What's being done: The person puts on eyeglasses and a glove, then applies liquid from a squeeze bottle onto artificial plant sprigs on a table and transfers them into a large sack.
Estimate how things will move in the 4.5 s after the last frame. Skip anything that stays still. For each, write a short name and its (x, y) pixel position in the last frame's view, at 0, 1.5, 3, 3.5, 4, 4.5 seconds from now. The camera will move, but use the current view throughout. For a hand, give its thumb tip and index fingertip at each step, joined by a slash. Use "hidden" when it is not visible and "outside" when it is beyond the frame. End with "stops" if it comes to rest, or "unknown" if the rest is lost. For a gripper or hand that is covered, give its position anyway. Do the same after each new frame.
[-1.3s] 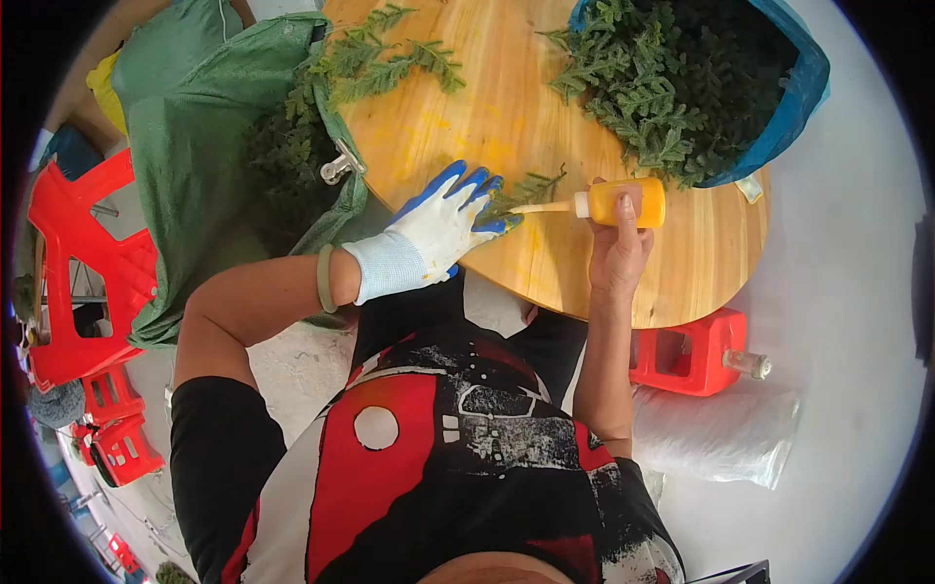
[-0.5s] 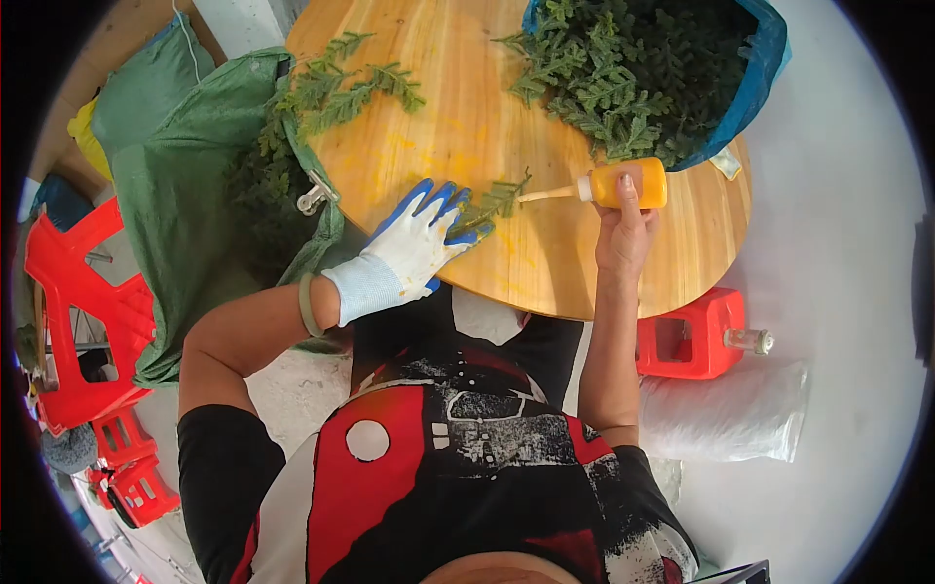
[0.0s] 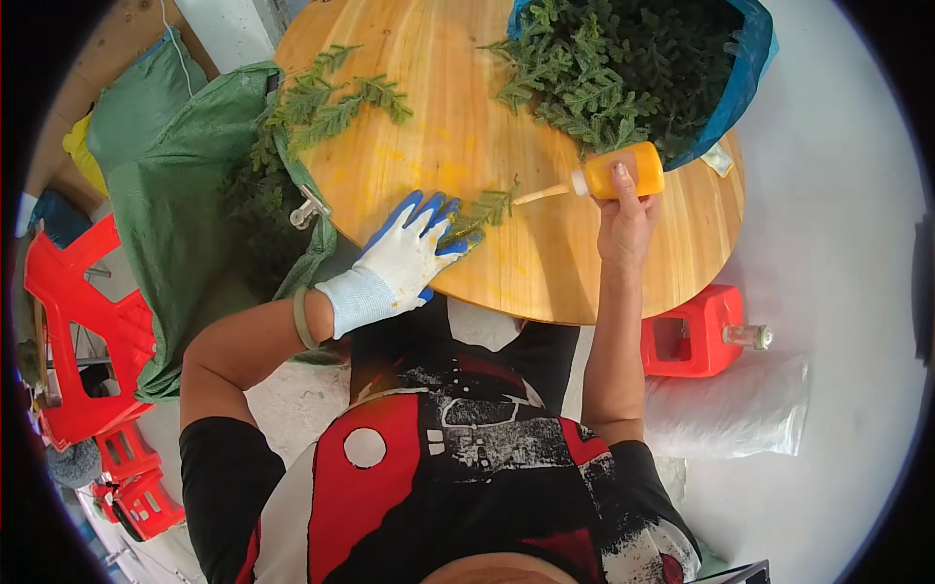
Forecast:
yellow squeeze bottle: (617, 174) (618, 132) (677, 246) (653, 228) (585, 216) (584, 216)
green artificial sprig: (481, 213) (482, 214) (384, 123) stops
green artificial sprig: hidden hidden (528, 174) (527, 209) (510, 232) (504, 233)
left hand: (425, 293)/(467, 239) (437, 293)/(462, 239) (488, 203)/(495, 153) (491, 215)/(495, 189) (479, 234)/(465, 198) (466, 306)/(488, 245)
right hand: (618, 171)/(622, 159) (617, 121)/(618, 120) (705, 253)/(682, 232) (687, 232)/(657, 210) (611, 209)/(583, 201) (609, 209)/(581, 201)

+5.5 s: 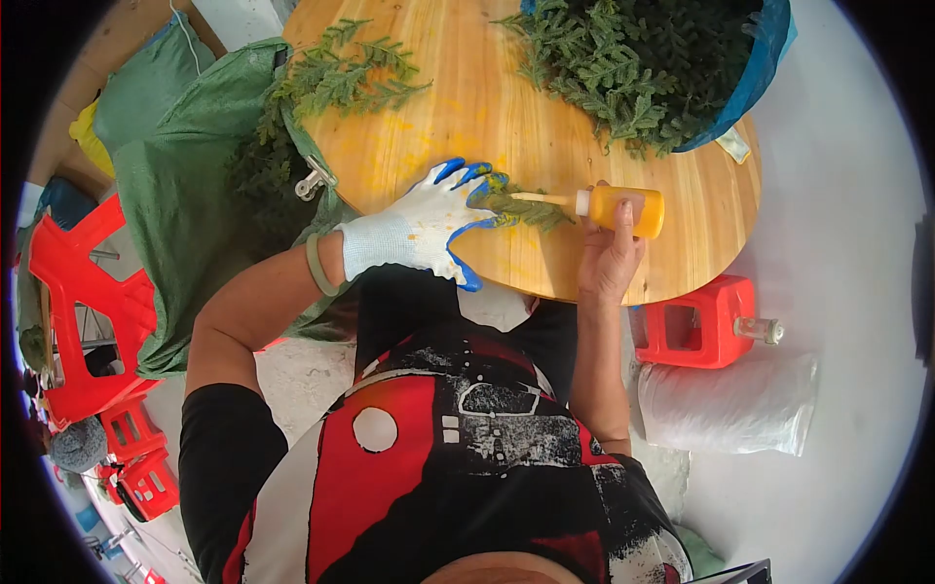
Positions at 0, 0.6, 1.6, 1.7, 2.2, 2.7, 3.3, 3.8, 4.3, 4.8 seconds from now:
yellow squeeze bottle: (619, 210) (629, 224) (625, 227) (628, 229) (651, 247) (663, 259) (670, 268) (686, 276) (700, 262) (706, 230)
green artificial sprig: (523, 209) (524, 207) (523, 207) (523, 207) (520, 205) (521, 206) (520, 205) (415, 94) (407, 76) (401, 64)
left hand: (470, 281)/(508, 211) (475, 278)/(505, 210) (480, 279)/(504, 213) (480, 279)/(505, 214) (478, 277)/(502, 216) (478, 278)/(501, 213) (479, 277)/(505, 212) (473, 223)/(464, 165) (443, 82)/(426, 55) (495, 40)/(486, 37)
right hand: (625, 204)/(626, 191) (632, 216)/(631, 202) (631, 223)/(631, 209) (634, 227)/(636, 211) (658, 242)/(657, 228) (671, 256)/(669, 241) (679, 265)/(678, 253) (702, 280)/(691, 259) (723, 272)/(704, 246) (733, 241)/(711, 215)

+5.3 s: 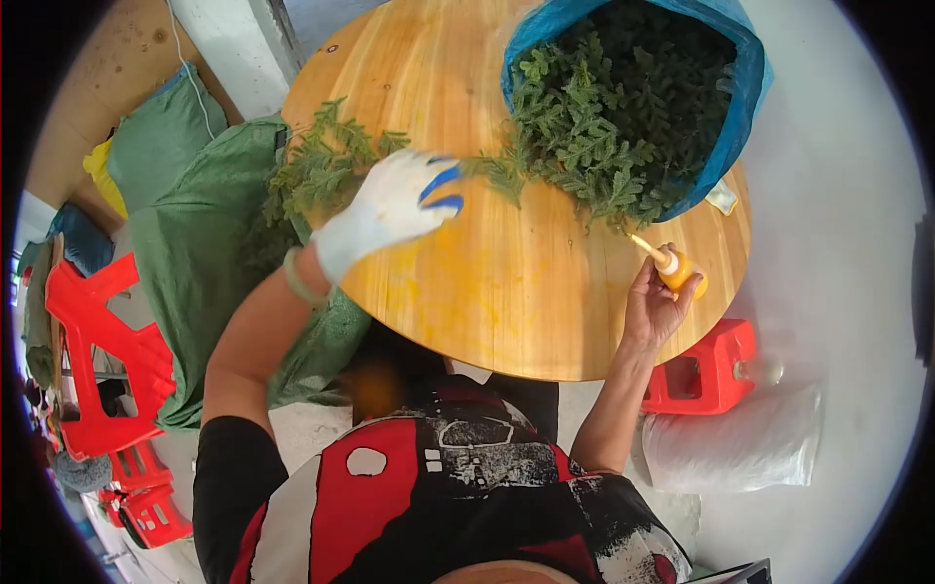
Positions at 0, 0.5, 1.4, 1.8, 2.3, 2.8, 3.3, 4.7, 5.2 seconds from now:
yellow squeeze bottle: (678, 272) (657, 287) (587, 285) (613, 302) (599, 301) (610, 304) (628, 316) (666, 341) (679, 338)
green artificial sprig: (495, 172) (535, 267) (513, 308) (504, 304) (505, 305) (509, 306) (516, 305) (519, 302) (398, 191)
left hand: (455, 210)/(452, 183) (505, 267)/(503, 249) (487, 365)/(495, 307) (480, 374)/(491, 310) (479, 374)/(490, 310) (479, 373)/(492, 310) (479, 370)/(492, 311) (481, 371)/(502, 305) (524, 282)/(515, 232)
right hand: (699, 276)/(679, 252) (692, 296)/(671, 276) (613, 280)/(585, 267) (630, 301)/(608, 281) (601, 300)/(600, 279) (612, 303)/(611, 283) (631, 315)/(631, 297) (672, 341)/(669, 324) (696, 343)/(678, 318)

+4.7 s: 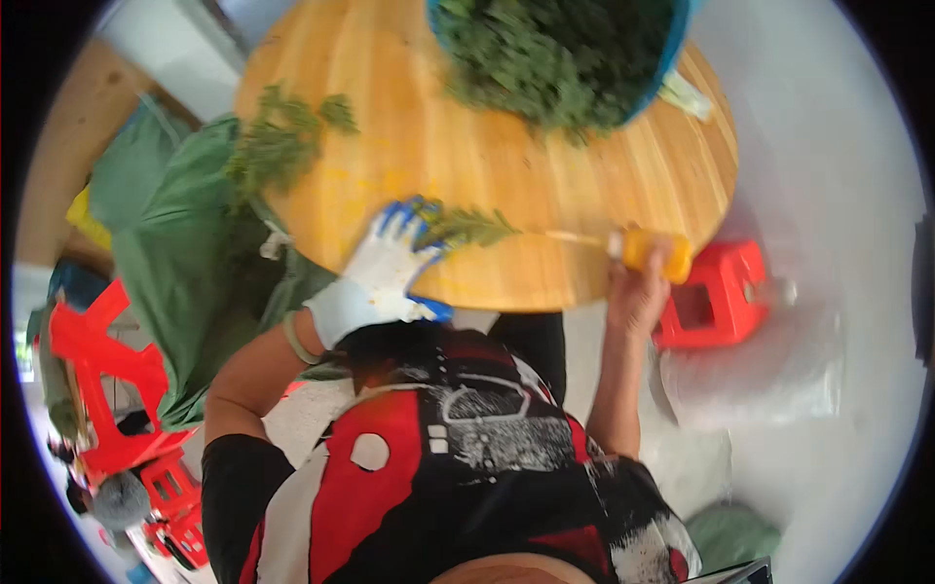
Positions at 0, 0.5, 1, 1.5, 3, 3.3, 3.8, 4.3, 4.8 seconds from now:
yellow squeeze bottle: (650, 251) (665, 246) (670, 252) (654, 221) (532, 176) (556, 177) (533, 183) (556, 178) (544, 177)
green artificial sprig: (467, 226) (329, 143) stops
green artificial sprig: hidden hidden (449, 124) (448, 184) (438, 220) stops
left hand: (443, 309)/(454, 235) (469, 204)/(454, 157) (464, 165)/(445, 131) (423, 200)/(431, 152) (426, 312)/(435, 234) stops
right hand: (656, 248)/(651, 233) (685, 248)/(660, 225) (695, 253)/(669, 230) (687, 224)/(660, 202) (552, 162)/(524, 159) (567, 167)/(555, 162) (532, 176)/(532, 166) (555, 173)/(555, 160) (543, 168)/(545, 161)

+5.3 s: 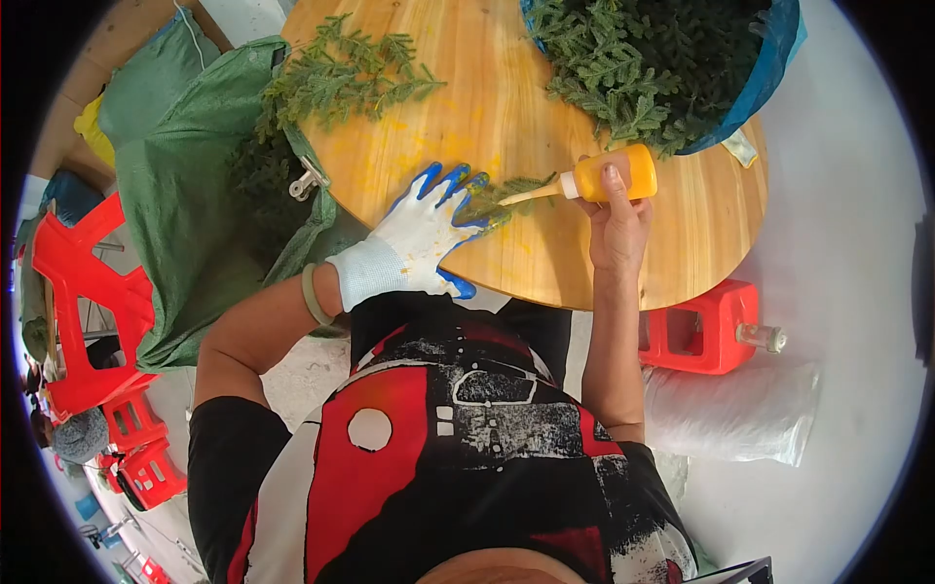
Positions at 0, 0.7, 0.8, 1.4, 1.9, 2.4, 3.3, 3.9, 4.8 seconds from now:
yellow squeeze bottle: (609, 175) (631, 170) (636, 168) (658, 153) (705, 187) (723, 237) (613, 188) (580, 180) (617, 184)
green artificial sprig: (503, 199) (503, 199) (504, 199) (482, 173) (463, 152) (420, 111) stops
green artificial sprig: hidden hidden hidden hidden hidden hidden (512, 208) (487, 203) (491, 200)
right hand: (611, 170)/(608, 162) (633, 165)/(634, 158) (635, 160)/(636, 153) (659, 145)/(660, 141) (717, 181)/(711, 175) (748, 243)/(731, 223) (645, 182)/(604, 167) (603, 170)/(572, 163) (629, 179)/(618, 171)

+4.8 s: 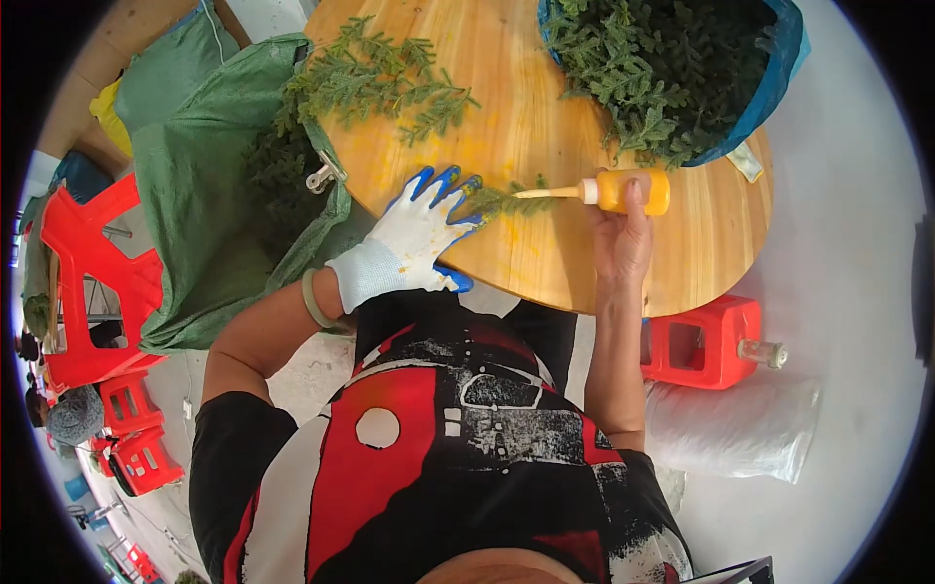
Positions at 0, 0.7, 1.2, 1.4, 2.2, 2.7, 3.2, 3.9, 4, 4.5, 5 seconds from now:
yellow squeeze bottle: (625, 191) (624, 187) (656, 199) (667, 207) (719, 249) (726, 265) (718, 250) (652, 208) (630, 207) (609, 204) (642, 201)
green artificial sprig: (504, 200) (510, 199) (517, 198) (520, 200) (393, 86) (408, 90) stops
green artificial sprig: hidden hidden hidden hidden hidden (568, 71) (566, 168) (530, 210) (525, 211) (512, 213) (515, 211)
left hand: (464, 280)/(476, 216) (463, 279)/(478, 215) (466, 279)/(484, 212) (466, 280)/(485, 213) (486, 162)/(463, 124) (574, 98)/(559, 80) (529, 193)/(527, 161) (518, 251)/(488, 204) (515, 254)/(485, 203) (504, 298)/(510, 225) (495, 296)/(499, 231)
right hand: (637, 186)/(626, 179) (631, 179)/(629, 175) (665, 192)/(662, 191) (676, 200)/(673, 200) (738, 254)/(724, 236) (746, 274)/(730, 252) (740, 259)/(720, 235) (683, 206)/(647, 184) (659, 201)/(623, 184) (634, 197)/(603, 188) (664, 199)/(635, 184)

